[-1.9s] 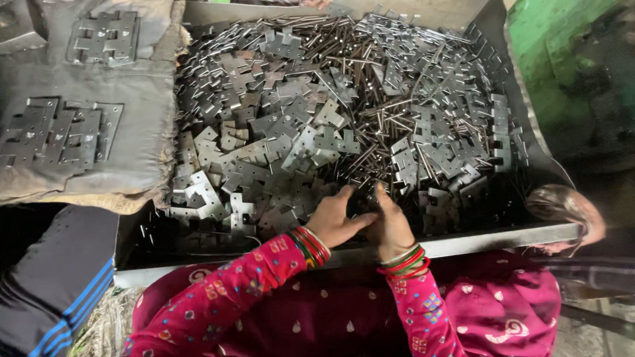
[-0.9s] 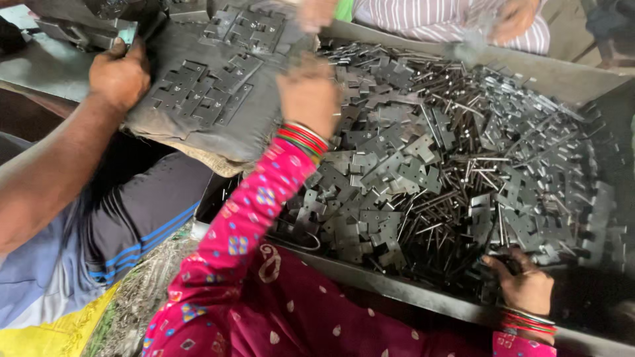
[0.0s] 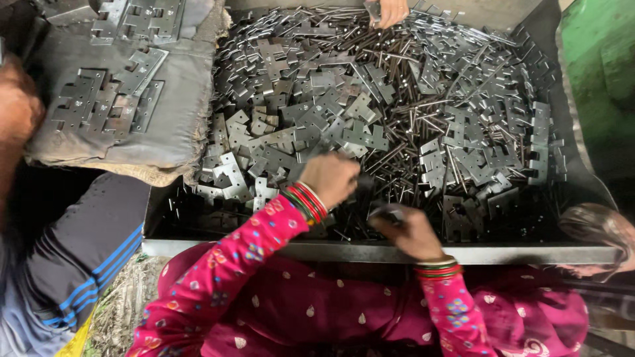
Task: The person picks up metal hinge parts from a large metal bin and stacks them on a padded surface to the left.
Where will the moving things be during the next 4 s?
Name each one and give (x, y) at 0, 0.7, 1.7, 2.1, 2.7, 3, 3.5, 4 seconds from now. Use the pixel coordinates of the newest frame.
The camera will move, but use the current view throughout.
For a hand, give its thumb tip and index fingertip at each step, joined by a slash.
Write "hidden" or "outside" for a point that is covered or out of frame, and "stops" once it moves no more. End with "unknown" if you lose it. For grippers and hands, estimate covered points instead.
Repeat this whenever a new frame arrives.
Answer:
notched steel hinge leaf: (389, 215) (401, 208) (368, 153) (283, 84) (169, 100) (116, 107) (116, 107) hidden
notched steel hinge leaf: (352, 174) (327, 124) (364, 152) (279, 85) (164, 100) (111, 106) (111, 106) hidden
notched steel hinge leaf: hidden hidden (455, 177) (435, 201) (438, 219) (487, 205) (389, 201) (409, 180)
notched steel hinge leaf: hidden hidden hidden hidden hidden hidden (324, 152) (347, 153)
left hand: (353, 181)/(349, 180) (336, 129)/(337, 119) (357, 167)/(359, 147) (273, 111)/(275, 94) (186, 63)/(168, 43) (335, 170)/(329, 168) (336, 181)/(334, 176) (347, 156)/(338, 146)
right hand: (376, 223)/(376, 212) (384, 216)/(390, 206) (446, 205)/(449, 190) (446, 201)/(451, 195) (460, 215)/(461, 204) (495, 212)/(495, 199) (378, 205)/(382, 195) (395, 179)/(397, 177)

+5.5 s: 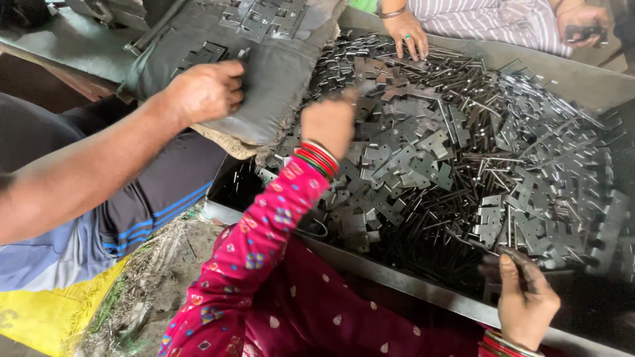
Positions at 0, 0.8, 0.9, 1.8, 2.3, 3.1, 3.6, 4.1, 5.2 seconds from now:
notched steel hinge leaf: (362, 91) (253, 80) (253, 80) (253, 80) (253, 80) hidden hidden hidden hidden
notched steel hinge leaf: (358, 92) (249, 79) (249, 79) (249, 79) (249, 79) hidden hidden hidden hidden
notched steel hinge leaf: (514, 263) (589, 261) (587, 299) (508, 254) (448, 250) (249, 62) (244, 79) hidden hidden
notched steel hinge leaf: hidden hidden hidden (430, 196) (436, 216) (245, 62) (239, 79) hidden hidden
notched steel hinge leaf: hidden hidden hidden hidden hidden (502, 226) (471, 255) (477, 243) (453, 255)
notched steel hinge leaf: hidden hidden hidden hidden hidden hidden hidden (389, 140) (436, 197)
left hand: (341, 116)/(348, 98) (386, 181)/(387, 181) (390, 201)/(390, 199) (422, 190)/(417, 191) (442, 236)/(430, 213) (245, 73)/(242, 63) (385, 162)/(382, 163) (392, 163)/(394, 145) (445, 203)/(441, 194)
right hand: (502, 262)/(504, 254) (558, 300)/(567, 285) (570, 305)/(575, 289) (485, 251)/(489, 246) (469, 238)/(455, 231) (512, 229)/(516, 231) (495, 265)/(494, 253) (459, 237)/(458, 229) (471, 238)/(457, 224)

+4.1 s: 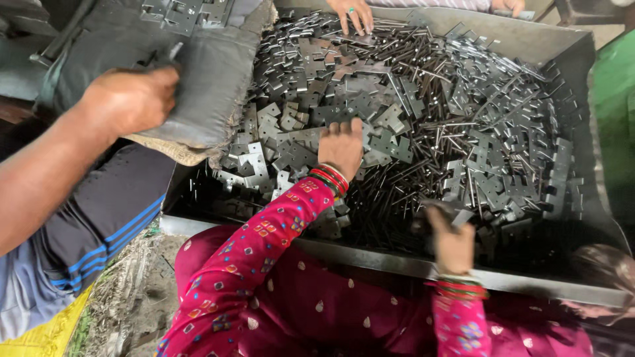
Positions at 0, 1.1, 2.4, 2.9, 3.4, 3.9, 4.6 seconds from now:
notched steel hinge leaf: (444, 213) (424, 229) (185, 79) (185, 79) (185, 79) hidden hidden
notched steel hinge leaf: (347, 124) (399, 176) (179, 79) (179, 79) (179, 79) hidden hidden
notched steel hinge leaf: hidden hidden (484, 183) (412, 197) (396, 202) (441, 219) (194, 51)
notched steel hinge leaf: hidden hidden hidden (329, 122) (337, 115) (399, 163) (191, 50)
left hand: (354, 147)/(353, 128) (409, 180)/(404, 172) (336, 138)/(333, 133) (339, 139)/(328, 133) (350, 126)/(343, 111) (393, 170)/(391, 155) (185, 66)/(185, 61)
right hand: (427, 211)/(425, 203) (438, 210)/(424, 198) (492, 195)/(491, 184) (395, 197)/(395, 192) (386, 205)/(398, 196) (456, 207)/(441, 198) (483, 229)/(504, 224)

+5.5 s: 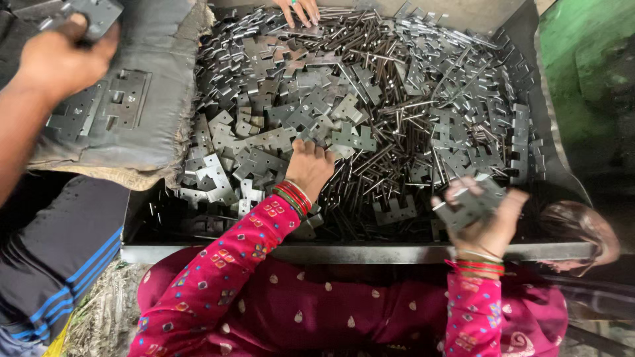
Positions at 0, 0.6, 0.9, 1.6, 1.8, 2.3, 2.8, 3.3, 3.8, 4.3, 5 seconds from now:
notched steel hinge leaf: (471, 203) (402, 182) (441, 205) (414, 217) (400, 218) (357, 152) (134, 73) (118, 95) (118, 95) (118, 95) hidden
notched steel hinge leaf: hidden hidden (343, 129) (351, 129) (376, 179) (353, 151) (129, 74) (112, 96) (112, 96) (112, 96) hidden
notched steel hinge leaf: hidden hidden hidden hidden hidden hidden (385, 211) (389, 218) (376, 213) (351, 200) (396, 210)
notched steel hinge leaf: hidden hidden hidden hidden hidden hidden hidden hidden hidden (282, 123) (320, 139)
left hand: (318, 166)/(321, 158) (318, 158)/(321, 146) (340, 153)/(352, 134) (340, 147)/(344, 121) (382, 207)/(381, 179) (340, 166)/(342, 143) (130, 91)/(127, 82) (286, 141)/(278, 129) (263, 132)/(262, 122) (275, 133)/(273, 125) (321, 137)/(326, 125)
right hand: (523, 197)/(481, 187) (387, 179)/(394, 178) (468, 181)/(453, 183) (418, 198)/(404, 192) (414, 192)/(401, 191) (390, 206)/(398, 199) (372, 217)/(386, 207) (398, 222)/(396, 209) (364, 210)/(366, 206) (340, 205)/(348, 198) (399, 196)/(389, 188)

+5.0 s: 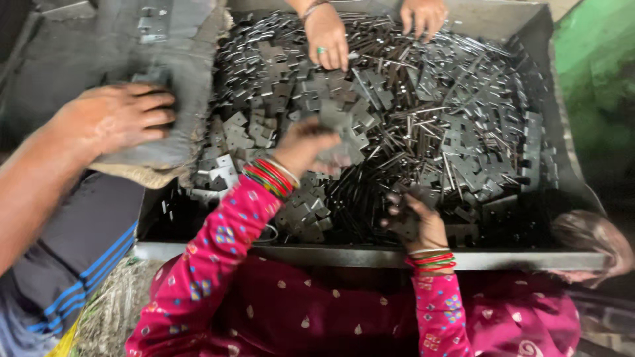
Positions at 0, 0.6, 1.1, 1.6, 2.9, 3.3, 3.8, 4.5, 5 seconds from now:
notched steel hinge leaf: (409, 213) (285, 109) (219, 103) (152, 97) hidden hidden hidden hidden hidden
notched steel hinge leaf: (335, 141) (281, 109) (214, 103) (146, 97) hidden hidden hidden hidden hidden
notched steel hinge leaf: hidden hidden (451, 212) (457, 196) (417, 159) (431, 205) (382, 166) (162, 76) (120, 111)
notched steel hinge leaf: hidden hidden hidden (314, 120) (329, 123) (353, 150) (378, 165) (157, 77) (114, 111)
notched steel hinge leaf: hidden hidden hidden hidden hidden hidden hidden (467, 181) (512, 202)
left hand: (337, 139)/(341, 128) (298, 126)/(295, 118) (211, 91)/(155, 63) (331, 149)/(333, 131) (336, 127)/(332, 127) (353, 137)/(357, 134) (370, 183)/(370, 163) (165, 89)/(166, 92) (289, 129)/(286, 127)
right hand: (411, 199)/(402, 191) (419, 221)/(440, 210) (434, 241)/(452, 221) (487, 211)/(489, 204) (400, 156)/(408, 157) (437, 186)/(426, 179) (432, 181)/(448, 175) (458, 193)/(472, 192) (523, 214)/(512, 208)

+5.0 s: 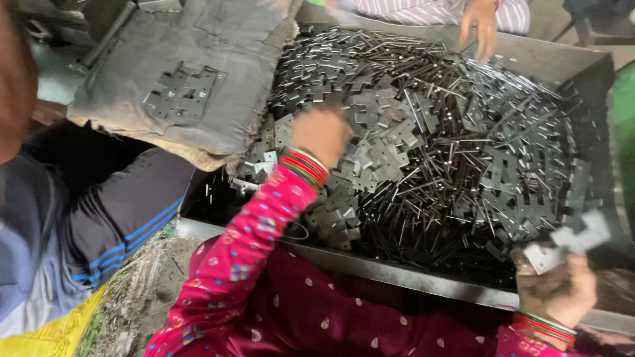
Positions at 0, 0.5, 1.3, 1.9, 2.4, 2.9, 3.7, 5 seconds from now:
notched steel hinge leaf: (566, 243) (472, 216) (498, 228) (432, 217) (253, 63) (208, 88) hidden hidden
notched steel hinge leaf: hidden (355, 127) (350, 102) (427, 203) (249, 63) (203, 88) hidden hidden
notched steel hinge leaf: hidden hidden hidden hidden hidden (493, 212) (445, 198) (308, 82)
notched steel hinge leaf: hidden hidden hidden hidden hidden hidden (382, 129) (304, 82)
left hand: (343, 133)/(340, 131) (367, 147)/(367, 137) (360, 111)/(360, 91) (415, 221)/(419, 202) (237, 79)/(233, 70) (361, 141)/(361, 126) (385, 144)/(390, 133) (302, 104)/(305, 84)
right hand: (575, 258)/(564, 249) (457, 214)/(455, 207) (495, 213)/(493, 210) (442, 217)/(430, 210) (494, 213)/(506, 201) (481, 225)/(497, 207) (438, 202)/(447, 202) (489, 219)/(507, 219)

